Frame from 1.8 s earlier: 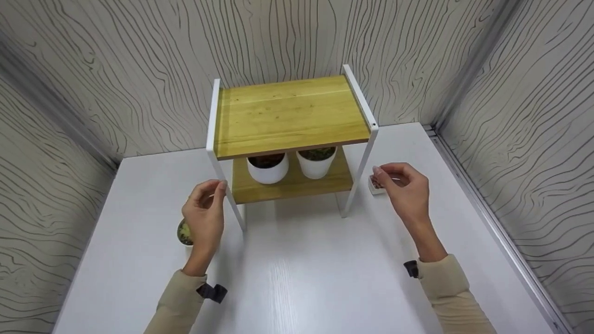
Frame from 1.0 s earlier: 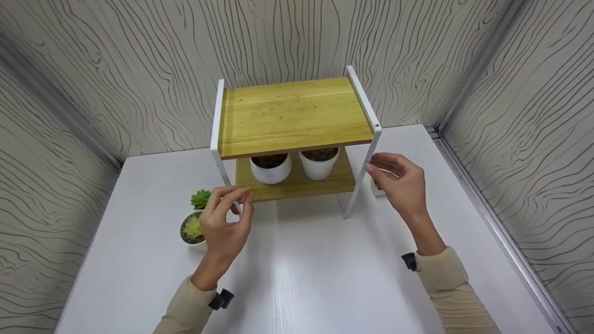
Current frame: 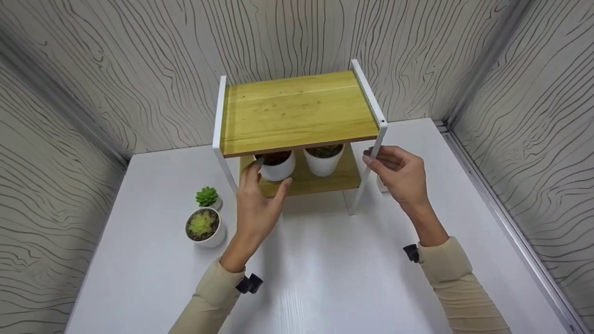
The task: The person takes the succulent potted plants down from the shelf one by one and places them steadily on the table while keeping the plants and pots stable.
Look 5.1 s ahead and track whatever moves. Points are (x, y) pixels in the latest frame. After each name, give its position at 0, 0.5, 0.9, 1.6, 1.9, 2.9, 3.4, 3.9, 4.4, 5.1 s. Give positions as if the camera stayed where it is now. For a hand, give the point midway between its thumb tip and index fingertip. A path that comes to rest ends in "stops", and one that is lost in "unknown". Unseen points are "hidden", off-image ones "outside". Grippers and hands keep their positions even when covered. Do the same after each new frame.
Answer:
left hand: (284, 176) (280, 163) (279, 162) (287, 161) (286, 160) (284, 160) (285, 160) (286, 159) (288, 163) (291, 176)

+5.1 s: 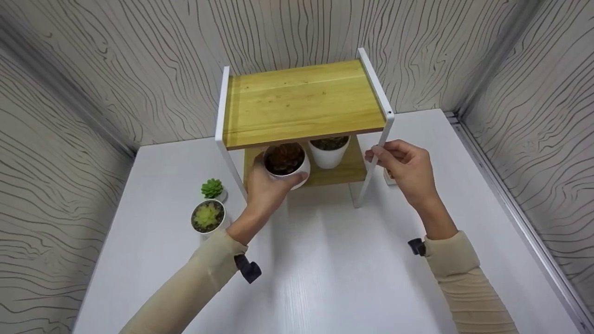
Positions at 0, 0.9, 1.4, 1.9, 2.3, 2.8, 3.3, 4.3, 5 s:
white pot with reddish-brown succulent: (287, 163) (294, 181) (299, 192) (298, 205) (288, 212) (273, 216) (260, 220) (213, 221) (187, 211)
left hand: (296, 169) (305, 189) (310, 201) (310, 213) (300, 221) (284, 222) (270, 227) (223, 229) (197, 219)

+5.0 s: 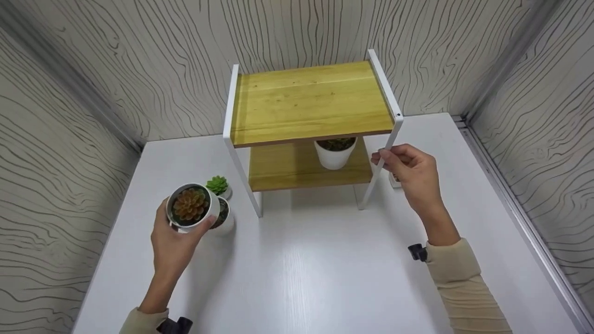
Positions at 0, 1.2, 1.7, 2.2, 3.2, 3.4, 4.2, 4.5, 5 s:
white pot with reddish-brown succulent: (192, 207) (172, 189) (172, 190) (174, 194) (177, 200) (177, 200) (183, 198) stops
left hand: (202, 215) (182, 198) (180, 198) (180, 201) (183, 207) (184, 208) (189, 206) stops

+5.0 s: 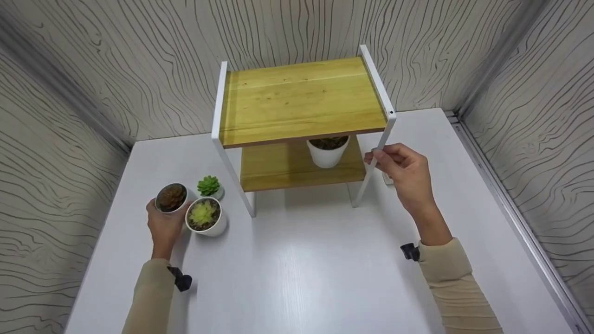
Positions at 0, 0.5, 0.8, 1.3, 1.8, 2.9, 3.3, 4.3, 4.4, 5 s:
left hand: (180, 208) (176, 212) (174, 215) (174, 226) (173, 231) (202, 219) (215, 209) (234, 187) (237, 186) (237, 174)
right hand: (380, 161) (380, 161) (380, 161) (380, 162) (383, 162) (387, 169) (374, 174) (347, 162) (346, 160) (337, 148)

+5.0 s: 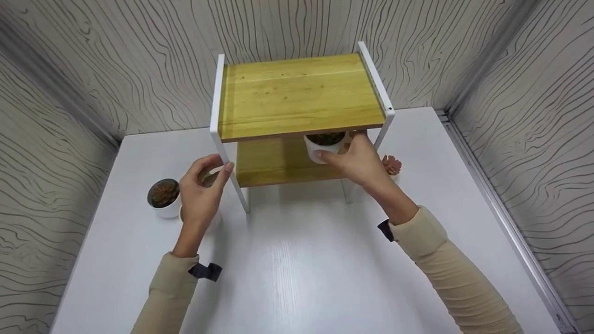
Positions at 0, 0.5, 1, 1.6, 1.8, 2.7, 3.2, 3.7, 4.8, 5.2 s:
white pot with green succulent and pebbles: (325, 147) (325, 146) (324, 146) (324, 146) (324, 146) (324, 146) (321, 148) (321, 151) (321, 164) (328, 169)
right hand: (335, 144) (333, 143) (331, 141) (328, 139) (327, 139) (328, 140) (327, 143) (328, 147) (328, 169) (334, 179)

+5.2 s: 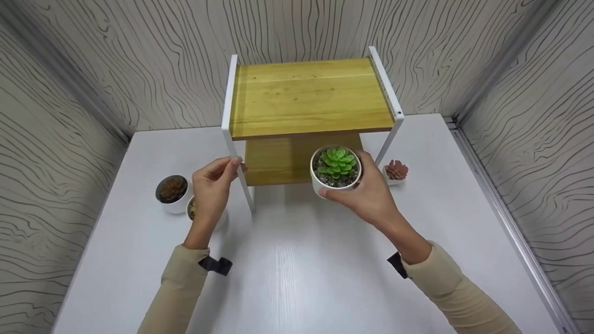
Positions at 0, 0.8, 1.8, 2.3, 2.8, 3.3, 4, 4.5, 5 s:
white pot with green succulent and pebbles: (335, 171) (358, 197) (398, 199) (411, 198) (420, 196) (426, 191) (417, 189) (411, 195) (409, 196)
right hand: (340, 181) (363, 206) (401, 208) (417, 207) (427, 205) (432, 202) (426, 199) (420, 203) (418, 204)

